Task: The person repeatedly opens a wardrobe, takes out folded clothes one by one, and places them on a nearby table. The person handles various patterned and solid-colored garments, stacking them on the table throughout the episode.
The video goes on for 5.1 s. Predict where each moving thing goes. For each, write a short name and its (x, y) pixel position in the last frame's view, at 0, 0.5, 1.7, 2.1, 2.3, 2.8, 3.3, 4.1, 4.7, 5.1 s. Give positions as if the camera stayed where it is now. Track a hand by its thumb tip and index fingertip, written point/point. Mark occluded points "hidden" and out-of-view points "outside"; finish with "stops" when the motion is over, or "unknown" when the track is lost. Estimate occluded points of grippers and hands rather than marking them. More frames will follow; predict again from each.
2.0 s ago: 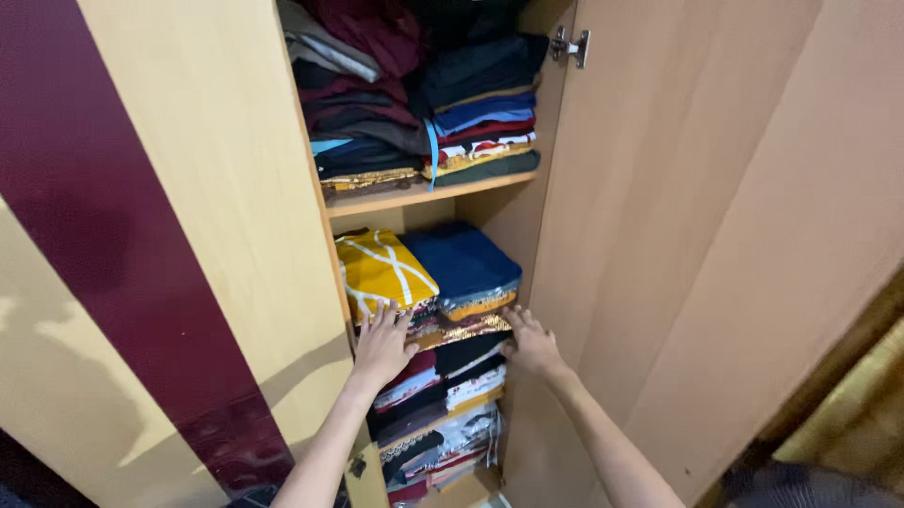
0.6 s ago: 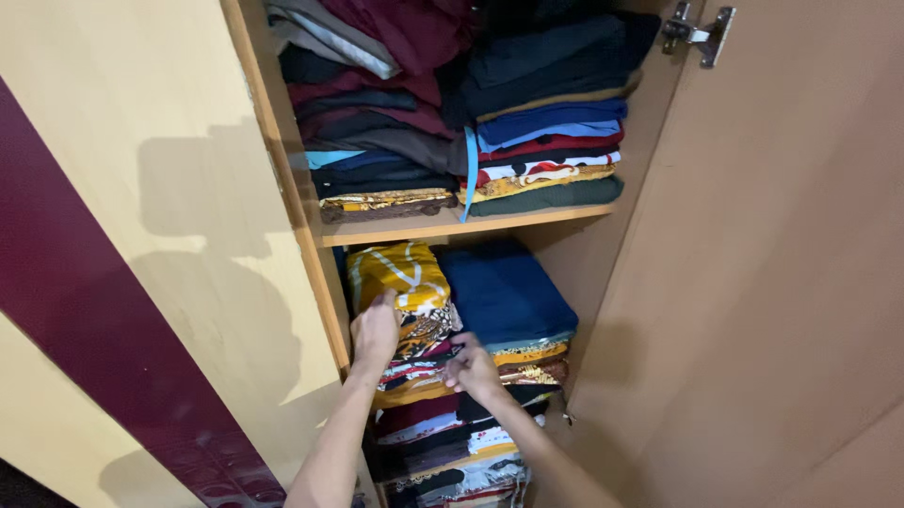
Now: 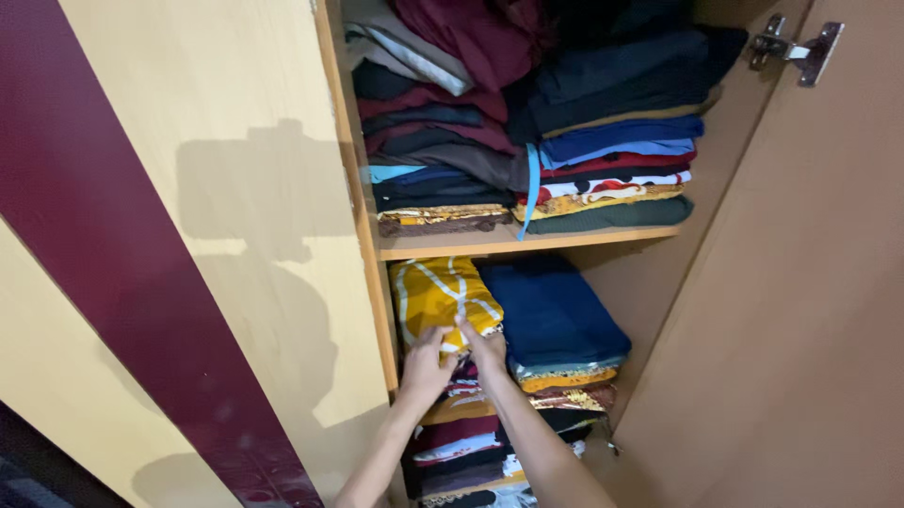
yellow cloth bundle with white lines: (445, 301) (477, 326) outside outside outside outside outside outside stops
left hand: (453, 353)/(450, 328) (410, 360)/(444, 353) outside outside outside outside outside outside outside outside
right hand: (461, 320)/(467, 334) (506, 328)/(508, 320) outside outside outside outside outside outside outside outside

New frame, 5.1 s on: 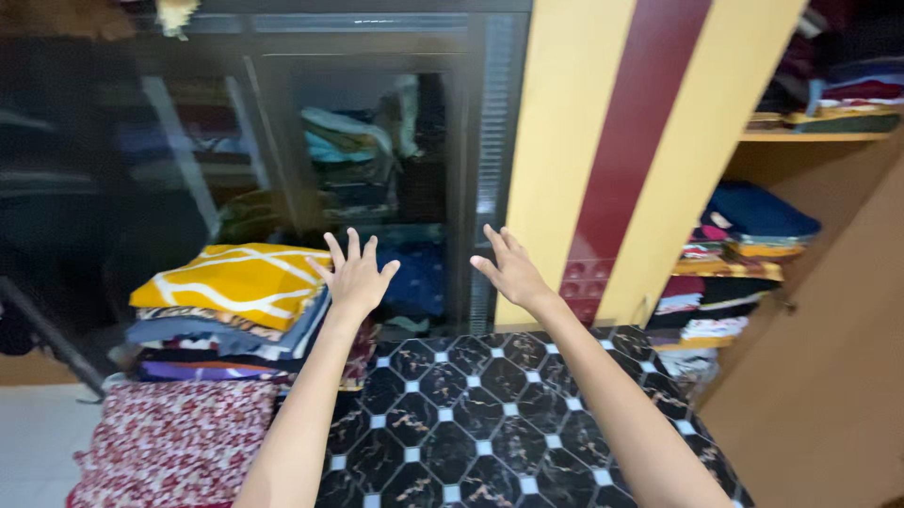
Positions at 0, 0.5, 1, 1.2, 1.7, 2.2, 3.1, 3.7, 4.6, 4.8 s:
navy blue folded cloth bundle: (763, 214) (763, 214) (763, 214) (763, 214) (763, 214) (763, 214) (763, 214) (753, 211) (735, 215) (743, 212)
left hand: (396, 264)/(372, 236) (569, 275)/(544, 241) (726, 283)/(703, 244) (754, 273)/(732, 235) (731, 244)/(748, 218) (723, 244)/(732, 216) (752, 239)/(755, 222) (732, 229)/(726, 222) (715, 234)/(709, 233) (719, 234)/(714, 231)
right hand: (474, 261)/(490, 226) (679, 276)/(707, 242) (860, 301)/outside (881, 289)/outside (859, 257)/(894, 230) (776, 251)/(789, 222) (782, 259)/(777, 242) (762, 264)/(755, 251) (790, 235)/(786, 232) (805, 213)/(786, 225)

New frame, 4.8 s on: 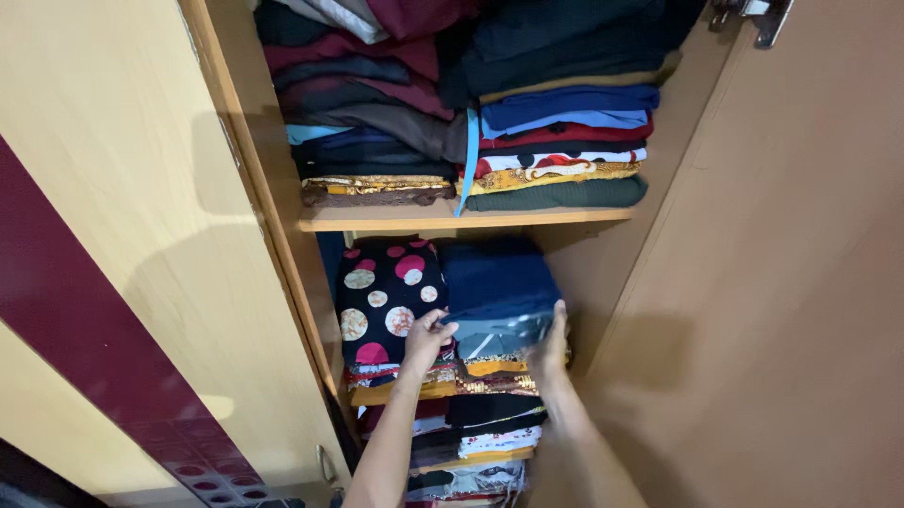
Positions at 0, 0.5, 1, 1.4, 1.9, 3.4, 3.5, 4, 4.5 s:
navy blue folded cloth bundle: (497, 286) (514, 292) (518, 339) (504, 463) outside outside outside outside outside
left hand: (457, 325)/(455, 317) (446, 320)/(453, 318) (418, 344)/(449, 356) (422, 437)/(423, 391) outside/(339, 459) outside outside unknown
right hand: (559, 302)/(536, 318) (532, 315)/(538, 314) (553, 383)/(554, 373) outside/(563, 502) outside outside outside outside outside

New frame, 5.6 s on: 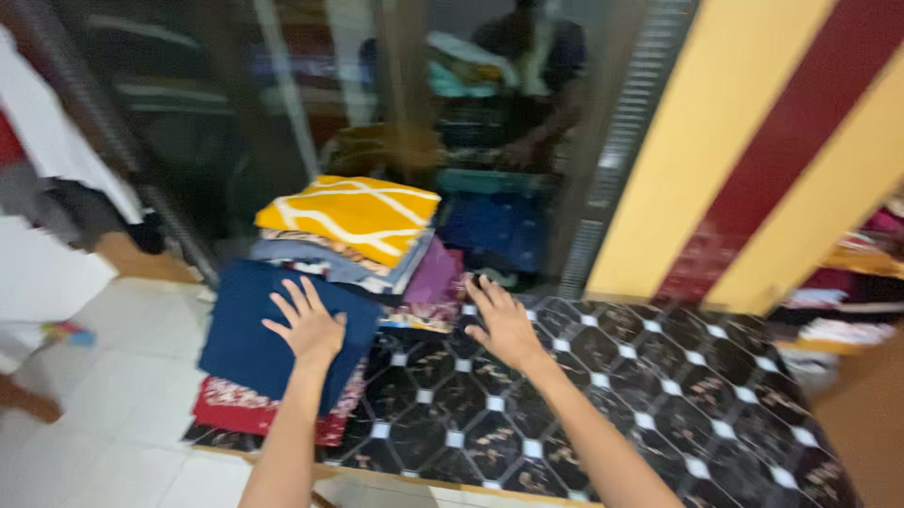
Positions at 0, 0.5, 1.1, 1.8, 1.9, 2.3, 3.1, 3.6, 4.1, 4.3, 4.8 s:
dark cloth with pink and cream dots: (866, 206) (866, 206) (866, 206) (866, 206) (866, 206) (866, 206) (866, 206) (862, 184) (861, 186) (869, 194) outside
left hand: (344, 316)/(301, 279) (511, 247)/(479, 201) (887, 252)/(871, 189) outside outside (901, 246)/(896, 213) (876, 238)/(874, 212) (852, 213)/(834, 203) (877, 232)/(870, 218) (878, 228)/(850, 210) (844, 239)/(843, 244)
right hand: (468, 332)/(471, 280) (776, 309)/(810, 243) outside outside outside outside outside (885, 223)/(865, 228) (828, 228)/(825, 225) (845, 225)/(849, 225) outside

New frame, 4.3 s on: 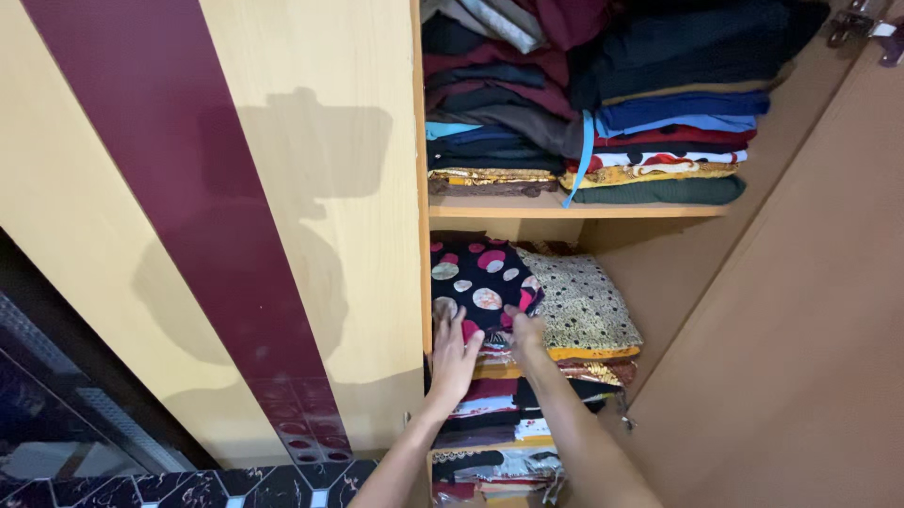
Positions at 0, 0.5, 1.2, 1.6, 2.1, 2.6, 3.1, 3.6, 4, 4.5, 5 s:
dark cloth with pink and cream dots: (480, 286) (523, 362) (433, 485) outside outside (98, 505) (99, 486) stops
left hand: (480, 334)/(460, 308) (456, 347)/(472, 346) outside/(324, 484) outside outside outside outside outside (38, 443)/(5, 358) (366, 427)/(342, 338) (578, 443)/(554, 366)
right hand: (507, 307)/(516, 304) (579, 381)/(577, 368) outside outside outside/(140, 507) (107, 492)/(113, 465) outside (134, 465)/(163, 397) (296, 418)/(330, 333) (691, 464)/(767, 365) (830, 483)/(875, 403)

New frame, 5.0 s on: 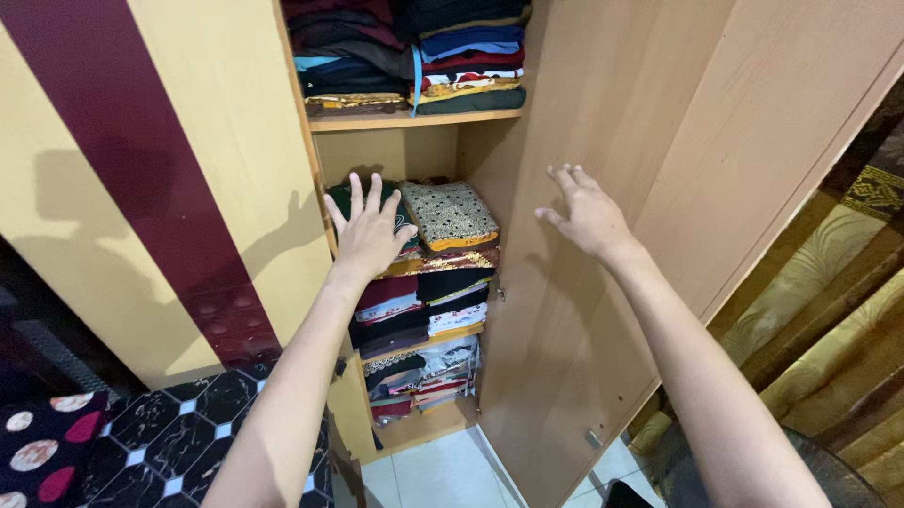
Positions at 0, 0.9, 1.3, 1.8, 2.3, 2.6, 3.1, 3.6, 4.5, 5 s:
beige speckled and orange cloth bundle: (449, 214) (449, 214) (449, 214) (448, 209) (449, 195) (450, 205) (463, 209) (475, 252) (205, 332) outside
left hand: (415, 231)/(396, 191) (437, 222)/(433, 197) (447, 241)/(448, 215) (429, 225)/(420, 216) (456, 230)/(442, 216) (440, 223)/(440, 223) (414, 210)/(418, 228) (429, 243)/(433, 240) (105, 343)/(34, 323) outside
right hand: (540, 213)/(554, 167) (487, 235)/(486, 216) (480, 272)/(483, 269) (474, 259)/(477, 257) (459, 211)/(478, 214) (459, 229)/(479, 222) (483, 206)/(477, 211) (504, 246)/(498, 242) (274, 313)/(265, 299) outside

